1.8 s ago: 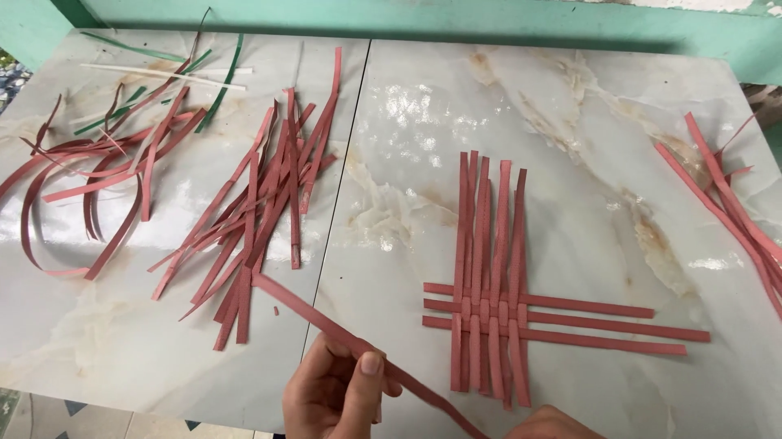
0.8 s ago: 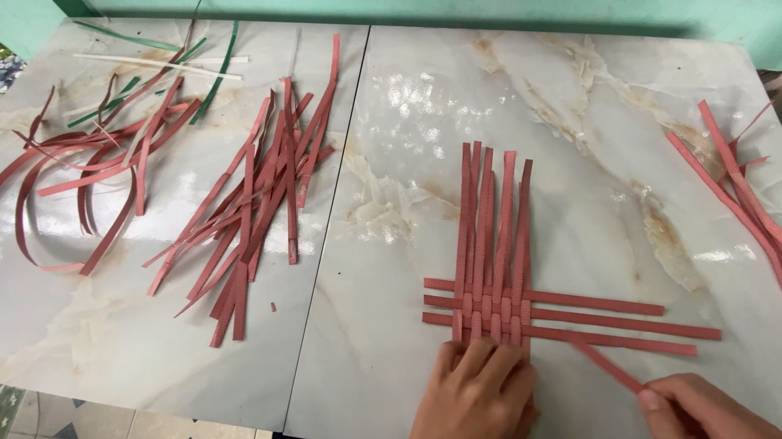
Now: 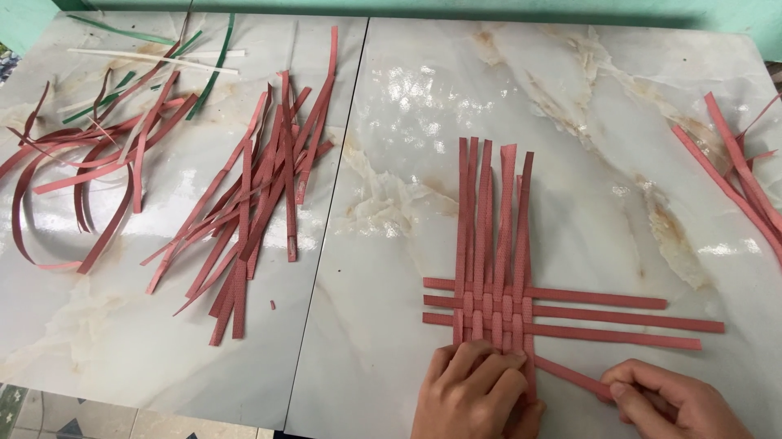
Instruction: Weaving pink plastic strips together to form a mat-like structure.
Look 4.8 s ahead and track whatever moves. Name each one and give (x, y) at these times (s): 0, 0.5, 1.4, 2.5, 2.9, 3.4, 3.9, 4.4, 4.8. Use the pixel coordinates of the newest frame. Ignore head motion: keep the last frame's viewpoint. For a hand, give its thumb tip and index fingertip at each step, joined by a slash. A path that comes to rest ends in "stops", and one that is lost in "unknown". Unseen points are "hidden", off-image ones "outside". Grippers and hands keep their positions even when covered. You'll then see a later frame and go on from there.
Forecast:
long pink plastic strip: (618, 395) (612, 399) (624, 403) (626, 393) (623, 384) (621, 385) (616, 376) (613, 374) (612, 368)
left hand: (537, 394)/(517, 391) (539, 388)/(514, 385) (522, 410)/(510, 369) (501, 394)/(502, 343) (487, 394)/(502, 345) (484, 387)/(494, 345) (490, 384)/(489, 346) (469, 394)/(474, 333) (472, 382)/(472, 331)
right hand: (610, 389)/(603, 398) (608, 390)/(602, 405) (586, 385)/(587, 402) (566, 388)/(560, 375) (567, 381)/(559, 367) (582, 384)/(573, 371) (563, 378)/(557, 360) (561, 375)/(563, 357) (574, 375)/(575, 349)

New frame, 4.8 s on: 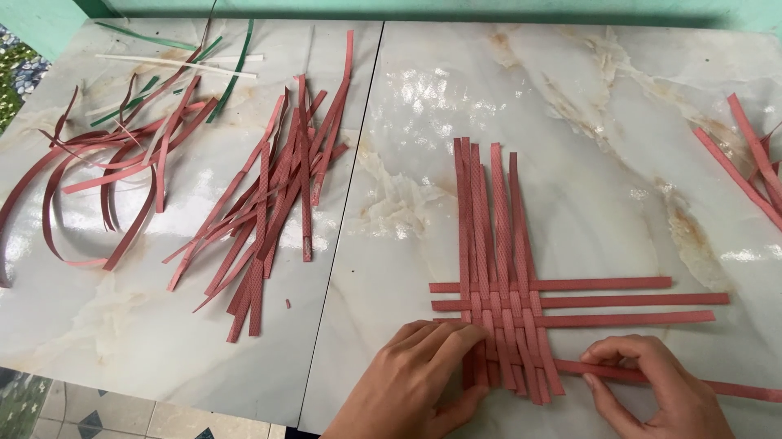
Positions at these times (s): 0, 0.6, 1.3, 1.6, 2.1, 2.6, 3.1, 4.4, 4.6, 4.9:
long pink plastic strip: (628, 376) (623, 375) (598, 359) (595, 366) (591, 359) (589, 351) (587, 352) (587, 350) (582, 350) (579, 351)
left hand: (484, 386)/(485, 335) (485, 390)/(486, 331) (466, 350)/(464, 307) (471, 355)/(464, 307) (467, 344)/(463, 301) (464, 340)/(467, 293) (467, 343)/(475, 296) (472, 339)/(474, 297) (484, 356)/(475, 298) (471, 352)/(474, 295)
right hand: (589, 381)/(590, 355) (576, 384)/(582, 334) (567, 369)/(571, 334) (562, 376)/(567, 314) (554, 362)/(557, 284) (552, 356)/(561, 285) (551, 358)/(557, 288) (560, 343)/(553, 285) (536, 360)/(540, 284) (539, 362)/(537, 291)

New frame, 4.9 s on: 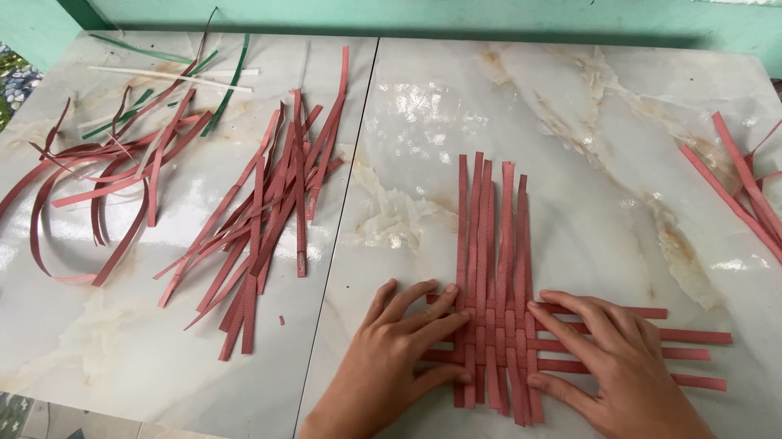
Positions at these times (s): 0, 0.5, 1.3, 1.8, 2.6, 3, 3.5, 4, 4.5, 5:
left hand: (468, 369)/(470, 312) (459, 368)/(463, 294) (458, 368)/(461, 288) (448, 351)/(459, 288) (447, 361)/(458, 286) (454, 374)/(458, 287) stops
right hand: (535, 378)/(532, 306) (545, 371)/(535, 298) (533, 376)/(528, 295) (543, 370)/(526, 295) (543, 379)/(529, 295) (536, 378)/(527, 297) (516, 371)/(529, 298) (505, 385)/(531, 299) (504, 385)/(530, 299) (515, 375)/(531, 294)

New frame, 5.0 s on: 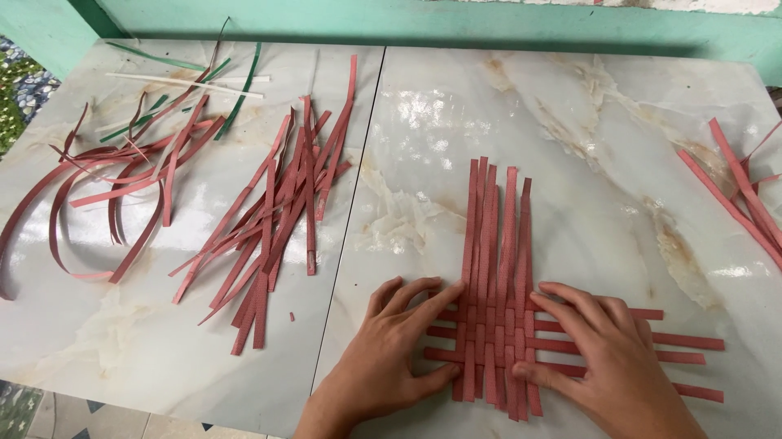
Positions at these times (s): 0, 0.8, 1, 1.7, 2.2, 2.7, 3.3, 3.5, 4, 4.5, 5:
left hand: (455, 369)/(463, 281) (450, 362)/(458, 280) (453, 360)/(461, 284) (452, 358)/(461, 286) (453, 356)/(461, 287) (454, 352)/(462, 289) (455, 340)/(459, 304) (461, 343)/(466, 315) (462, 342)/(464, 319) (450, 349)/(456, 286) (450, 357)/(454, 282)
right hand: (517, 370)/(533, 292) (576, 377)/(580, 352) (560, 362)/(572, 301) (549, 359)/(560, 304) (550, 361)/(559, 303) (559, 361)/(554, 306) (547, 341)/(552, 305) (542, 342)/(544, 304) (542, 342)/(545, 304) (551, 343)/(550, 311) (548, 342)/(544, 312)

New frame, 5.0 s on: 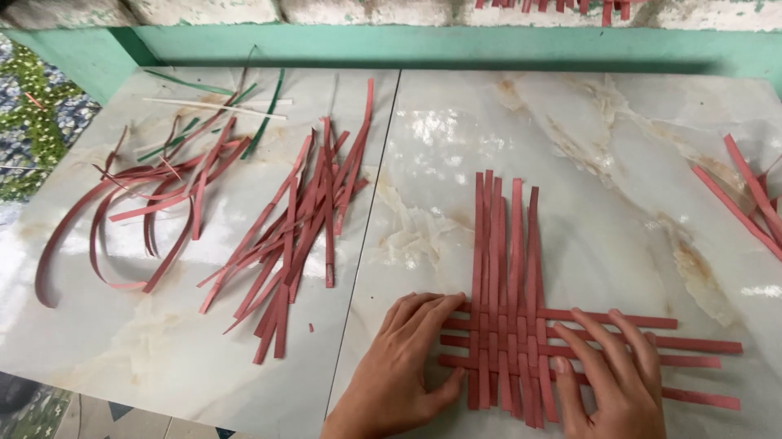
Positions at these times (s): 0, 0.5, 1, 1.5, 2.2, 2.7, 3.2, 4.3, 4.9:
short pink plastic strip: (287, 266) (287, 266) (287, 266) (277, 259) (243, 260) (203, 278) (185, 252) (358, 265) (352, 275)
left hand: (462, 371)/(465, 297) (457, 367)/(470, 305) (281, 308)/(270, 289) (265, 301)/(262, 288) (224, 316)/(233, 289) (210, 330)/(213, 288) (201, 328)/(201, 296) (319, 313)/(324, 308) (339, 330)/(338, 345)
right hand: (561, 358)/(557, 329) (561, 352)/(565, 331) (568, 347)/(575, 329) (570, 344)/(578, 329) (575, 345)/(581, 329) (573, 348)/(577, 333) stops

